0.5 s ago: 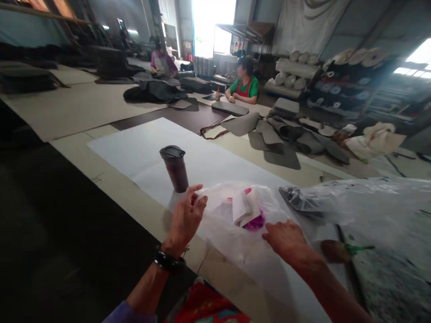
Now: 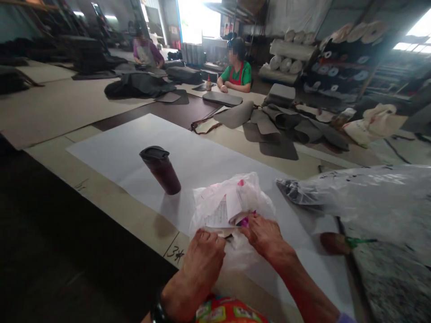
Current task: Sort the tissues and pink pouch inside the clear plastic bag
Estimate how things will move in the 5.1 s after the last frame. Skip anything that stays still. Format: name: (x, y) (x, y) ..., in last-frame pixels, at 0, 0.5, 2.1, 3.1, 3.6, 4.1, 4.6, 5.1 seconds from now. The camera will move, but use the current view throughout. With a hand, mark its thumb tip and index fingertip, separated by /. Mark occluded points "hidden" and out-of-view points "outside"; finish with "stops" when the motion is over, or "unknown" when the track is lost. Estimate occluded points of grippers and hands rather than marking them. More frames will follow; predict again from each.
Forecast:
large white tissue: hidden hidden (240, 242) (247, 230) (236, 230) (239, 231) (239, 229) (239, 227)
left hand: (220, 250)/(225, 249) (226, 230)/(232, 226) (227, 226)/(229, 214) unknown

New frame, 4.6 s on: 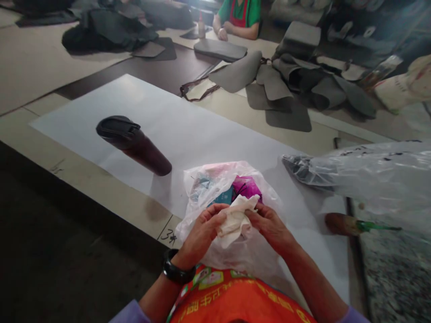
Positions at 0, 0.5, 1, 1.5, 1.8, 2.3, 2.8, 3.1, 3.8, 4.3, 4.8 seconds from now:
clear plastic bag with pink contents: (229, 203) (229, 203) (229, 203) (229, 203) (229, 203) (229, 203) (229, 203) (229, 203) (229, 203) (229, 207) (229, 213)
large white tissue: (236, 220) (236, 217) (237, 215) (239, 214) (239, 215) (238, 217) (237, 218) (221, 205) (218, 256) (222, 277) (215, 301)
small torn white tissue piece: hidden hidden hidden hidden hidden hidden hidden (255, 205) (255, 215) hidden hidden
left hand: (226, 214)/(229, 212) (216, 205)/(228, 212) (214, 204)/(227, 209) (227, 207)/(228, 210) (229, 210)/(229, 213) (225, 208)/(225, 213) (223, 209)/(222, 213) (215, 204)/(215, 205) (205, 230)/(204, 229) (232, 244)/(230, 247) (228, 265)/(226, 266)
right hand: (246, 212)/(239, 210) (246, 209)/(242, 206) (247, 208)/(244, 204) (247, 208)/(244, 204) (247, 208)/(244, 205) (255, 220)/(249, 207) (256, 224)/(251, 212) (259, 215)/(259, 208) (261, 225)/(259, 214) (258, 231)/(250, 224) (266, 236)/(257, 232)

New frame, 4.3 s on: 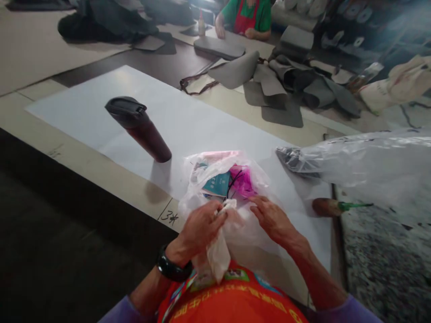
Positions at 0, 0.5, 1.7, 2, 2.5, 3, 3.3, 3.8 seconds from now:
pink pouch: (242, 182) (242, 182) (245, 184) (242, 181) (253, 178) stops
teal booklet: (217, 184) (217, 184) (217, 184) (217, 184) (215, 179) (209, 183) (212, 189) (231, 177)
large white tissue: (219, 244) (213, 266) (199, 224) (201, 218) (191, 211) (175, 214) (174, 206) (167, 203)
left hand: (229, 215)/(226, 220) (224, 236)/(223, 238) (207, 194)/(208, 193) (209, 190)/(208, 191) (198, 181)/(196, 183) (182, 183)/(181, 183) (178, 187)/(176, 182) (170, 186)/(167, 181)
right hand: (252, 208)/(244, 204) (259, 215)/(250, 212) (256, 189)/(255, 194) (244, 176)/(244, 179) (223, 179)/(221, 183) (214, 191)/(210, 178) (218, 192)/(220, 182) (234, 174)/(229, 173)

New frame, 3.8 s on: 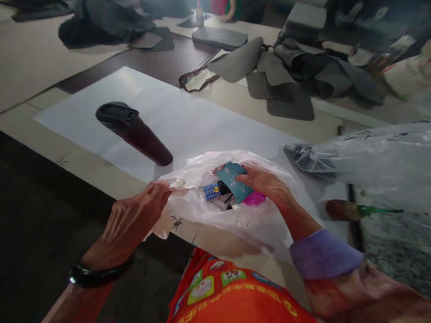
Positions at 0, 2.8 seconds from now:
teal booklet: (234, 180) (223, 204)
large white tissue: (165, 214) (160, 230)
left hand: (167, 195)/(164, 189) (163, 184)/(168, 185)
right hand: (237, 178)/(231, 175) (219, 175)/(217, 177)

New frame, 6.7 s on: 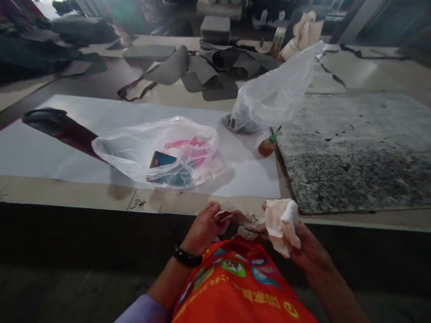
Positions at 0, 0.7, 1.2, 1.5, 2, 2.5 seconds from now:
large white tissue: (283, 225) (257, 227) (215, 240) (195, 269) (193, 236) (196, 224)
crumpled grayish tissue: (242, 224) (211, 228) (170, 256) (165, 266) (119, 264) hidden
left hand: (222, 208)/(219, 211) (198, 204)/(194, 206) (164, 233)/(154, 236) (157, 240)/(151, 244) (135, 251)/(120, 238) (191, 226)/(193, 229)
right hand: (286, 223)/(276, 220) (256, 225)/(251, 220) (217, 240)/(208, 225) (194, 271)/(187, 261) (195, 237)/(192, 225) (192, 224)/(192, 216)

